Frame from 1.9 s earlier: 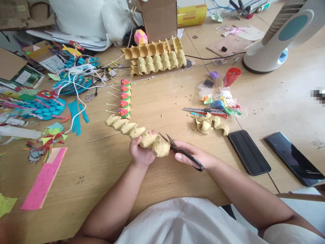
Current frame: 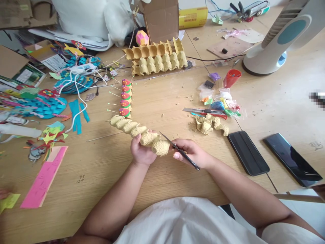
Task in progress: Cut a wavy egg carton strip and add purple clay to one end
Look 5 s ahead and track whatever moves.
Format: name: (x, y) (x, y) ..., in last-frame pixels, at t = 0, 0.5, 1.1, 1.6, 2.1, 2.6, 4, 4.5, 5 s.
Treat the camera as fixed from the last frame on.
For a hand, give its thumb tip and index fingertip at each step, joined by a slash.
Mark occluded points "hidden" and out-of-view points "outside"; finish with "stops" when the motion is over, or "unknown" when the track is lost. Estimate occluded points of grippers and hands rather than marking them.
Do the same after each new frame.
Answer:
wavy yellow egg carton strip: (139, 132) (142, 133) (141, 138) (134, 158) (141, 144) (149, 166) (153, 161) (153, 161) (155, 160)
black-handled scissors: (179, 150) (189, 132) (194, 131) (195, 130) (196, 128) (197, 127) (180, 134) stops
left hand: (139, 132)/(145, 131) (140, 128)/(153, 129) (168, 140)/(167, 135) (168, 141)/(166, 141) (154, 128)/(165, 133) (160, 141)/(166, 142) (154, 133)/(159, 134) stops
right hand: (172, 158)/(172, 154) (176, 140)/(178, 131) (182, 135)/(183, 126) (184, 134)/(185, 126) (187, 132)/(188, 123) (186, 131)/(187, 123) (178, 139)/(179, 130) stops

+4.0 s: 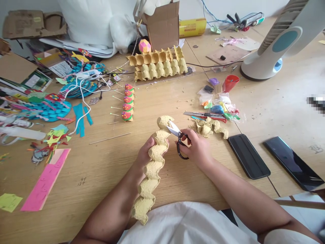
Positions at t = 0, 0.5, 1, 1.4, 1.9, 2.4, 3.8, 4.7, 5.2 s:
wavy yellow egg carton strip: (154, 164) (154, 164) (157, 163) (157, 164) (151, 163) (150, 163) (153, 164) (151, 163) (137, 159)
left hand: (155, 136)/(160, 137) (154, 136)/(159, 136) (156, 136)/(161, 137) (156, 136)/(160, 136) (154, 132)/(157, 136) (153, 133)/(156, 135) (154, 133)/(158, 137) (154, 132)/(157, 135) (145, 130)/(150, 139)
right hand: (178, 142)/(179, 133) (177, 142)/(179, 134) (177, 142)/(179, 134) (178, 142)/(180, 135) (179, 142)/(179, 137) (177, 140)/(180, 134) (177, 141)/(179, 137) (175, 143)/(177, 139) (176, 143)/(176, 145)

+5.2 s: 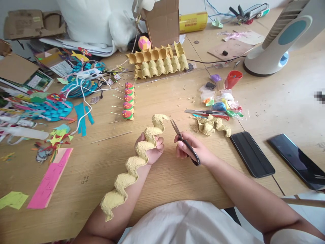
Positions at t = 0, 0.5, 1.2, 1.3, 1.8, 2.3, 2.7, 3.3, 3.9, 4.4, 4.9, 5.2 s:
wavy yellow egg carton strip: (138, 158) (146, 161) (160, 167) (161, 167) (162, 166) (145, 160) (143, 156) (139, 154) (129, 151) (123, 150) stops
black-handled scissors: (183, 141) (184, 139) (187, 137) (187, 137) (189, 138) (193, 132) (198, 130) (198, 131) (194, 132) (179, 137) stops
right hand: (177, 141)/(177, 144) (182, 138)/(177, 142) (186, 134)/(178, 141) (186, 134)/(178, 141) (186, 136)/(182, 144) (188, 126)/(186, 131) (187, 133)/(190, 127) (186, 134)/(190, 128) (179, 137)/(184, 131) (177, 142)/(176, 132) (178, 142)/(178, 134) (177, 142)/(178, 134)

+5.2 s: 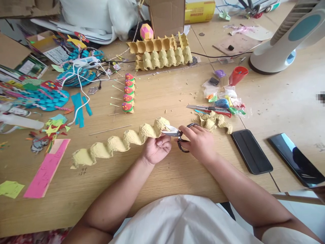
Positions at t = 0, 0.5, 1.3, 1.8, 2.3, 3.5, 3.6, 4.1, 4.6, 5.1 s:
wavy yellow egg carton strip: (123, 142) (123, 142) (123, 139) (127, 138) (127, 136) (132, 154) (135, 156) (148, 159) (151, 149) (151, 150)
black-handled scissors: (180, 134) (181, 135) (182, 134) (182, 132) (182, 134) (187, 134) (182, 137) (197, 129) (203, 125) (189, 127)
left hand: (164, 130)/(158, 132) (162, 129)/(159, 132) (163, 127)/(159, 132) (165, 129)/(160, 133) (166, 130)/(162, 133) (166, 129)/(162, 127) (167, 130)/(163, 130) (172, 134)/(177, 128) (167, 128)/(168, 123) (155, 125)/(157, 121)
right hand: (178, 137)/(179, 130) (178, 137)/(180, 131) (183, 136)/(183, 134) (180, 137)/(181, 130) (179, 134)/(182, 131) (174, 141)/(180, 131) (171, 145)/(177, 133) (182, 136)/(189, 126) (187, 131)/(194, 122) (180, 135)/(186, 124)

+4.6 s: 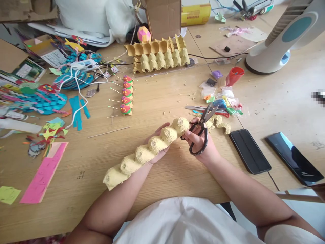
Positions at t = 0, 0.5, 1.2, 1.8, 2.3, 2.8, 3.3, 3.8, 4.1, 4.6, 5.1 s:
wavy yellow egg carton strip: (149, 150) (150, 151) (159, 157) (160, 160) (155, 155) (156, 155) (160, 155) (159, 156) (156, 154) (153, 154) (153, 156)
black-handled scissors: (201, 125) (186, 128) (181, 129) (182, 130) (188, 129) (180, 129) (177, 131) (177, 131) (178, 131) (183, 131) (181, 132)
left hand: (165, 129)/(167, 124) (153, 127)/(155, 123) (162, 132)/(158, 127) (162, 132)/(159, 130) (157, 130)/(156, 125) (159, 130)/(157, 126) (160, 131)/(156, 126) (158, 128)/(155, 126) (156, 127)/(155, 123) (153, 126)/(155, 125) (154, 127)/(157, 124)
right hand: (185, 131)/(192, 123) (178, 136)/(184, 124) (180, 136)/(182, 127) (181, 136)/(181, 130) (183, 131)/(184, 128) (178, 137)/(181, 126) (175, 141)/(176, 129) (177, 140)/(176, 130) (178, 139)/(176, 131) (177, 137)/(180, 127) (177, 137)/(180, 129)

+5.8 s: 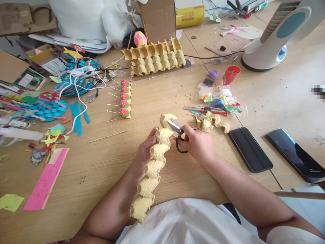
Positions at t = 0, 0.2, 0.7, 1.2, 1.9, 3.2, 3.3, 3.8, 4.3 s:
wavy yellow egg carton strip: (155, 162) (155, 161) (149, 160) (144, 160) (142, 162) stops
black-handled scissors: (181, 133) (181, 133) (183, 132) (188, 132) (180, 135) (183, 133) (183, 135) (181, 137) (180, 136)
left hand: (157, 133)/(156, 130) (156, 132)/(155, 130) (153, 131)/(154, 128) (153, 132)/(152, 130) (148, 129)/(149, 133) (150, 127)/(150, 133) (149, 128)/(150, 133) (149, 131)/(149, 133) (150, 128)/(150, 133)
right hand: (177, 137)/(181, 133) (178, 136)/(182, 133) (175, 138)/(180, 130) (179, 131)/(178, 127) (174, 140)/(176, 130) (174, 136)/(177, 134) stops

